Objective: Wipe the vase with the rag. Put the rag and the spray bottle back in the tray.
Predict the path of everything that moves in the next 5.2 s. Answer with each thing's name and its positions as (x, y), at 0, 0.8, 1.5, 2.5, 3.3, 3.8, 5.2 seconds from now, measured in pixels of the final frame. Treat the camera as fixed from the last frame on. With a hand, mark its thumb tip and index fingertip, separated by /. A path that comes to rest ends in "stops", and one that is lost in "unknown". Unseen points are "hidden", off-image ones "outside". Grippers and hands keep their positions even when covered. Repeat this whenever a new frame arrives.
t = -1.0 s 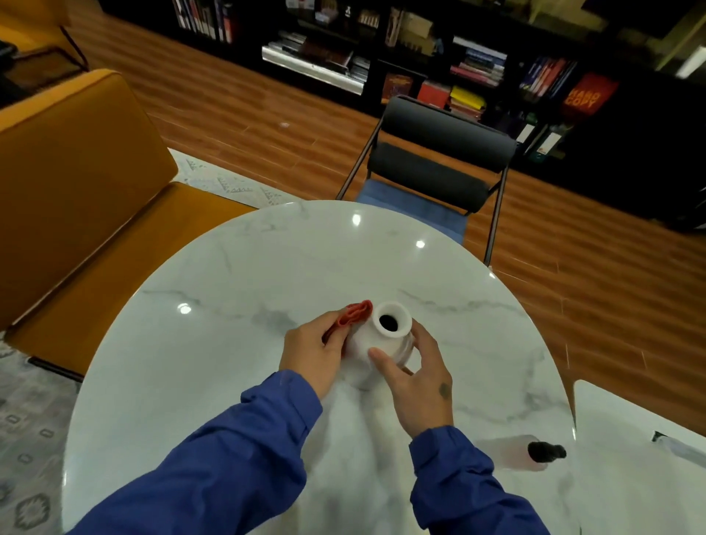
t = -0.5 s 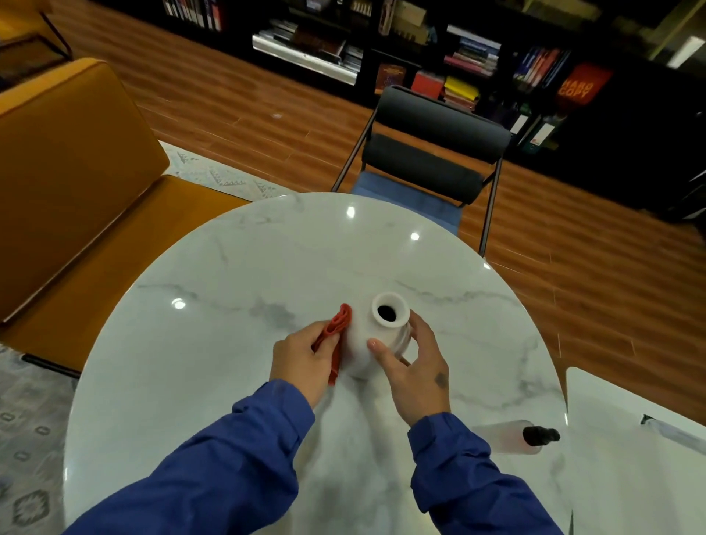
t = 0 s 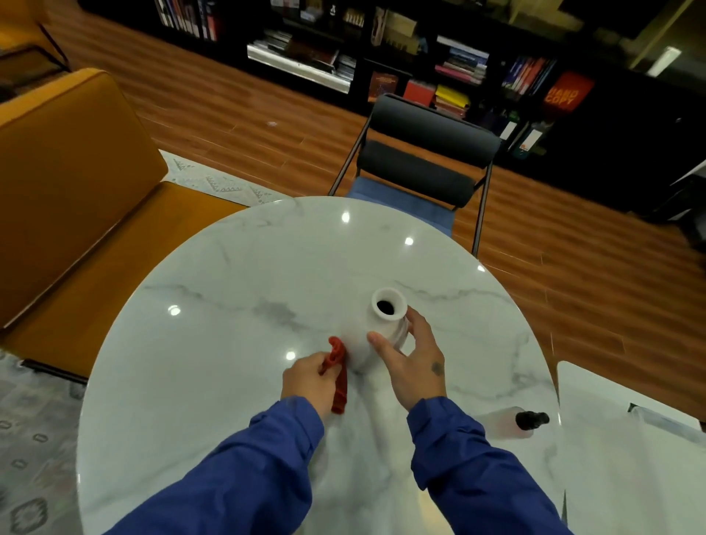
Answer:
red rag: (336, 370) (406, 397) outside (686, 471) outside stops
small spray bottle with black nozzle: (512, 422) (512, 422) (512, 422) (512, 422) (512, 422) (512, 422) (690, 500)
left hand: (335, 358)/(343, 368) (395, 359)/(408, 339) (702, 441)/(691, 423) outside/(693, 483) outside (596, 464)/(589, 453) (681, 518)/(656, 468)
right hand: (373, 334)/(399, 303) (441, 441)/(435, 410) outside (695, 488)/(682, 473) outside (579, 443)/(567, 416) (700, 521)/(693, 490)

